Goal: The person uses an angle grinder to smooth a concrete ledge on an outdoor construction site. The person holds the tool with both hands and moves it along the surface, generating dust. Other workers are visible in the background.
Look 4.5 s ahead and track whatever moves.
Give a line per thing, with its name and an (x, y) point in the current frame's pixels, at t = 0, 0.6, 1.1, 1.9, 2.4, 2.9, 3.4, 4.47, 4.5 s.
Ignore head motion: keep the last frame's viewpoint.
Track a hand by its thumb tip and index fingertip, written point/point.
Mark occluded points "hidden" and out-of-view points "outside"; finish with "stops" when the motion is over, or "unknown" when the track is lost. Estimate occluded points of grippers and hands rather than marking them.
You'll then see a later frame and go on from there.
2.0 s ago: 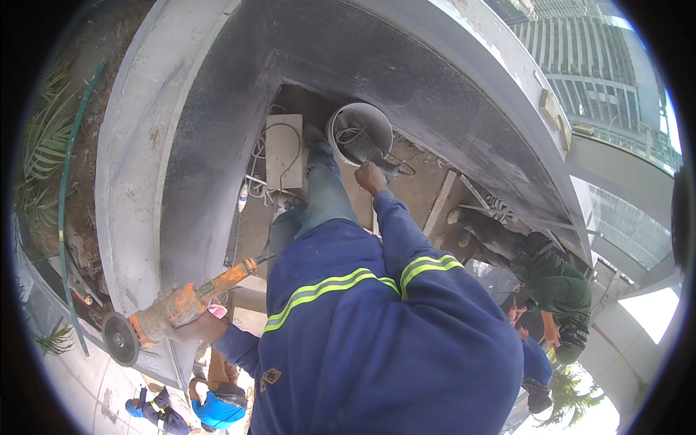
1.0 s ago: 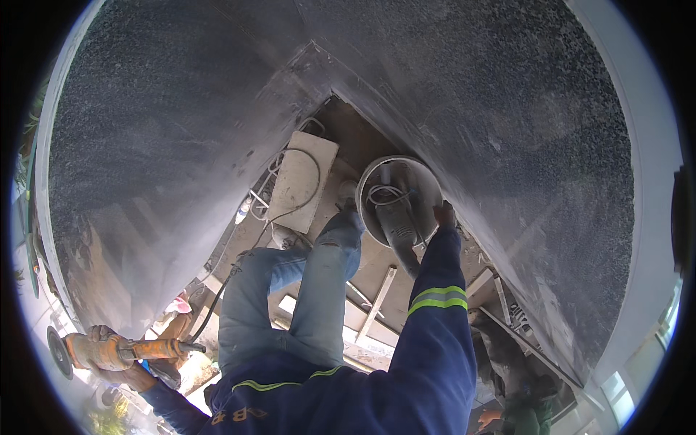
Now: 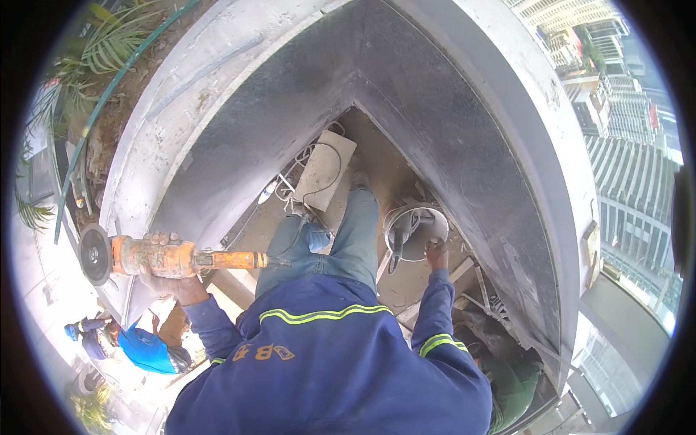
orange angle grinder: (154, 258) (242, 303) (266, 293) (211, 229) (217, 218) (192, 203) (193, 208) stops
white bucket with a power tool inside: (416, 232) hidden hidden (404, 270) (404, 270) hidden hidden hidden hidden
left hand: (145, 266)/(149, 237) (231, 315)/(221, 289) (255, 297)/(252, 282) (198, 225)/(201, 223) (202, 215)/(207, 209) (181, 199)/(185, 194) (183, 204)/(188, 199) stops
right hand: (424, 243)/(430, 240) (276, 132)/(271, 127) (330, 244)/(304, 225) (264, 180)/(236, 164) (265, 169)/(242, 151) (241, 158)/(223, 144) (240, 171)/(226, 152) (247, 165)/(230, 151) (247, 165)/(231, 151)

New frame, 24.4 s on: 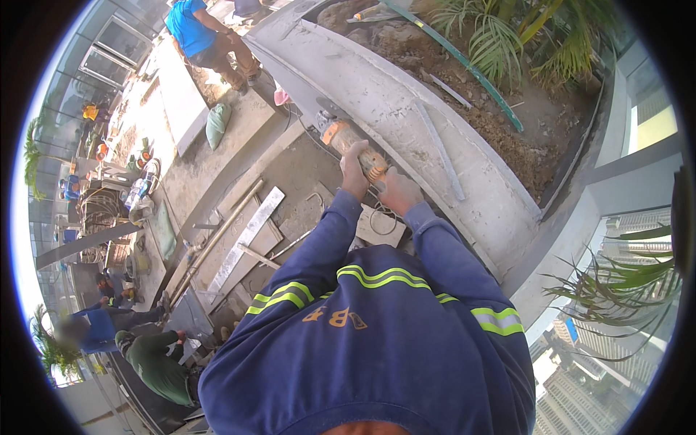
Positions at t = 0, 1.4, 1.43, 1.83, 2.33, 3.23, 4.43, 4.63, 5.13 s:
orange angle grinder: (353, 148) (360, 161) (360, 161) (357, 153) (358, 154) (358, 150) (358, 151) (361, 156) (365, 162)
left hand: (364, 144)/(366, 143) (371, 157)/(372, 158) (371, 156)/(372, 158) (368, 148)/(370, 148) (369, 150)/(372, 150) (367, 144)/(369, 146) (368, 145)/(368, 147) (373, 151)/(372, 152) (376, 156)/(376, 157)
right hand: (382, 193)/(393, 179) (387, 210)/(402, 196) (387, 209)/(402, 196) (386, 200)/(398, 186) (387, 201)/(399, 188) (383, 197)/(396, 182) (386, 198)/(397, 183) (391, 204)/(403, 190) (394, 209)/(407, 196)

